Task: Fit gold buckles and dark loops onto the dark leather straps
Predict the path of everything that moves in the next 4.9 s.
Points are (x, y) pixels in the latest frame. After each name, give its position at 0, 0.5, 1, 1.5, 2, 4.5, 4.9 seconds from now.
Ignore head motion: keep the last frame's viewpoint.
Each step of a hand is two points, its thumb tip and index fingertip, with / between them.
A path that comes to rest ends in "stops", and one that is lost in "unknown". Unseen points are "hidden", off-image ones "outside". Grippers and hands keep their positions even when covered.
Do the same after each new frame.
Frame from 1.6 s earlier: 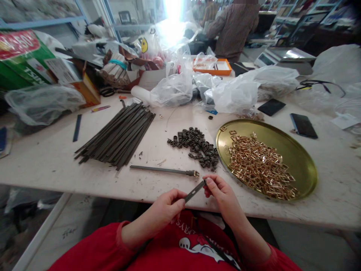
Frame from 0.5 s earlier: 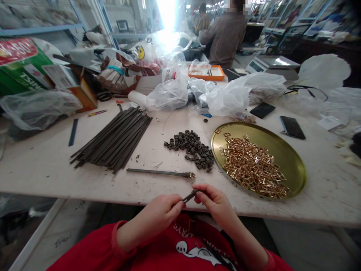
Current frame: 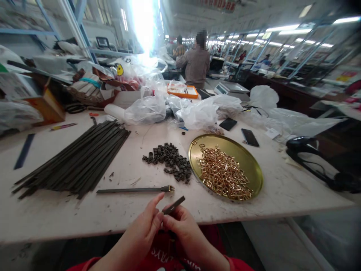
dark leather strap: (172, 207) (176, 200) (172, 181) (162, 192) (162, 194) (164, 192) (160, 194)
gold buckle: hidden (203, 165) (190, 174) (171, 197) (169, 198) (170, 195) (166, 201)
left hand: (161, 213)/(163, 199) (173, 203)/(168, 217) (172, 188)/(169, 199) (169, 197)/(162, 207) (169, 198)/(165, 206) (169, 197)/(164, 205) (168, 200)/(166, 206)
right hand: (164, 218)/(162, 215) (206, 165)/(207, 165) (192, 175)/(194, 178) (167, 204)/(170, 202) (167, 203)/(167, 192) (199, 168)/(194, 161) (178, 200)/(173, 187)

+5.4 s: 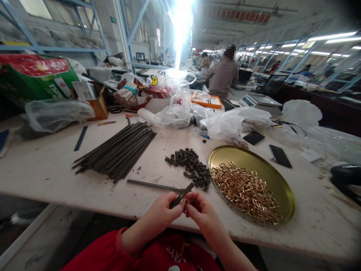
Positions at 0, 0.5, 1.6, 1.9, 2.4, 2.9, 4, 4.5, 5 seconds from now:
dark leather strap: (180, 196) (182, 196) (180, 206) (179, 205) (178, 206) (179, 208) (179, 210) (185, 211) (183, 214)
gold buckle: (184, 202) (185, 201) (193, 202) (192, 201) (189, 204) (189, 207) (185, 209) (182, 216) (183, 218)
left hand: (186, 205)/(185, 207) (184, 202)/(182, 207) (179, 210)/(179, 219) (178, 209)/(179, 218) (176, 212)/(176, 221) (175, 213)/(177, 221) (177, 215)/(178, 223) (186, 217)/(183, 223) (188, 217)/(179, 223)
right hand: (185, 204)/(186, 200) (184, 201)/(185, 198) (197, 201)/(195, 195) (195, 201)/(194, 195) (191, 203)/(189, 197) (192, 203)/(187, 200) (187, 211)/(183, 203) (184, 214)/(181, 211) (187, 218)/(185, 216)

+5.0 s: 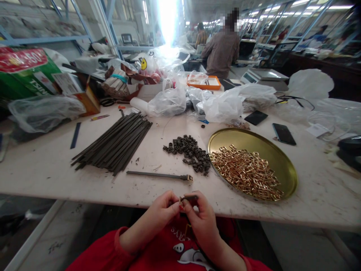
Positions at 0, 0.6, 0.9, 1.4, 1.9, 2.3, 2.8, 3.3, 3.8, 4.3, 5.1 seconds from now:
dark leather strap: (182, 199) (175, 203) (175, 205) (178, 203) (178, 198) (181, 197) (184, 199) (178, 187) (181, 180) (183, 180) (183, 188)
gold buckle: (181, 203) (180, 204) (180, 205) (183, 202) (184, 197) (185, 198) (186, 199) (179, 188) hidden hidden hidden
small dark loop: hidden hidden hidden hidden hidden hidden hidden (201, 167) (194, 169) (190, 179) (186, 187)
left hand: (186, 202)/(178, 208) (179, 203)/(175, 208) (179, 204)/(175, 209) (182, 203)/(180, 207) (183, 197)/(181, 203) (177, 199)/(179, 202) (185, 199)/(192, 195) (184, 186)/(181, 191) (184, 181)/(183, 186) (186, 180)/(187, 183) (186, 188)/(188, 194)
right hand: (185, 203)/(183, 201) (183, 207)/(185, 206) (184, 207)/(183, 208) (187, 202)/(188, 200) (188, 203)/(183, 198) (191, 200)/(187, 195) (188, 194)/(187, 186) (201, 170)/(197, 169) (196, 170)/(195, 170) (192, 180)/(193, 181) (189, 188)/(186, 187)

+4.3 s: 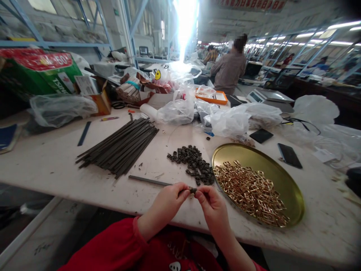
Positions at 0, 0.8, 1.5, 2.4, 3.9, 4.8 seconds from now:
dark leather strap: (186, 192) (185, 200) (183, 204) (184, 205) (184, 220) (179, 216)
gold buckle: hidden hidden hidden (190, 203) (194, 218) (190, 216)
small dark loop: (194, 191) (189, 200) (186, 204) (194, 203) (189, 221) (184, 216)
left hand: (189, 192)/(190, 196) (188, 201)/(190, 207) (183, 207)/(184, 213) (190, 204)/(187, 210) (188, 224)/(188, 229) (183, 220)/(184, 228)
right hand: (196, 193)/(196, 194) (192, 201)/(189, 199) (186, 206)/(184, 205) (195, 203)/(193, 200) (191, 224)/(191, 215) (193, 209)/(190, 212)

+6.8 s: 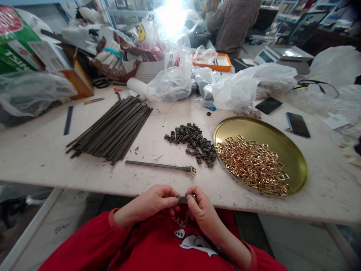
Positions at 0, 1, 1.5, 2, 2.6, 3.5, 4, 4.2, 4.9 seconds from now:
dark leather strap: (178, 201) (179, 195) (151, 174) stops
gold buckle: (192, 197) (188, 197) hidden hidden (192, 176) stops
small dark loop: (184, 200) (183, 195) (180, 174) (183, 173) (183, 173) (183, 173) hidden hidden hidden
dark leather strap: hidden hidden hidden (126, 123) (182, 176) (169, 168) (183, 174) (184, 175) (186, 175)
small dark loop: hidden hidden hidden hidden hidden (191, 155) (199, 170) (200, 172) (199, 173)
left hand: (181, 202)/(180, 206) (181, 198)/(177, 210) (173, 173)/(170, 174) (139, 127)/(135, 127) (173, 182)/(176, 179) (170, 175)/(174, 174) (180, 182)/(185, 179) (179, 184)/(186, 179) (180, 182)/(186, 183)
right hand: (187, 195)/(187, 198) (184, 197)/(177, 188) (184, 179)/(185, 168) (187, 174)/(185, 167) (202, 166)/(197, 166) (193, 157)/(191, 155) (199, 168)/(196, 166) (200, 170)/(196, 167) (200, 172)/(197, 169)

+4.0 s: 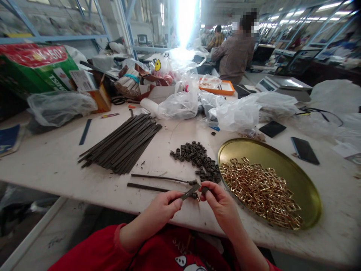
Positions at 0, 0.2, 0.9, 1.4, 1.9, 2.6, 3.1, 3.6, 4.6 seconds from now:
dark leather strap: (188, 193) (189, 195) (191, 196) (190, 205) (195, 202) (197, 192) (193, 193) (190, 184) (193, 187)
small dark loop: (205, 191) (205, 193) (204, 194) (200, 204) (192, 201) (193, 193) (187, 197) hidden hidden
gold buckle: hidden hidden hidden hidden hidden hidden (228, 173) (194, 193) (198, 194)
left hand: (185, 202)/(190, 199) (184, 205)/(190, 199) (185, 203)/(191, 205) (182, 206)/(182, 214) (189, 204)/(190, 214) (193, 196)/(191, 201) (187, 203)/(188, 205) (198, 193)/(190, 198) (197, 196)/(193, 204)
right hand: (204, 190)/(202, 186) (205, 192)/(202, 188) (205, 194)/(202, 189) (202, 200)/(199, 200) (196, 203)/(197, 202) (207, 195)/(204, 200) (232, 174)/(232, 177) (197, 198)/(199, 204) (199, 197)/(198, 190)

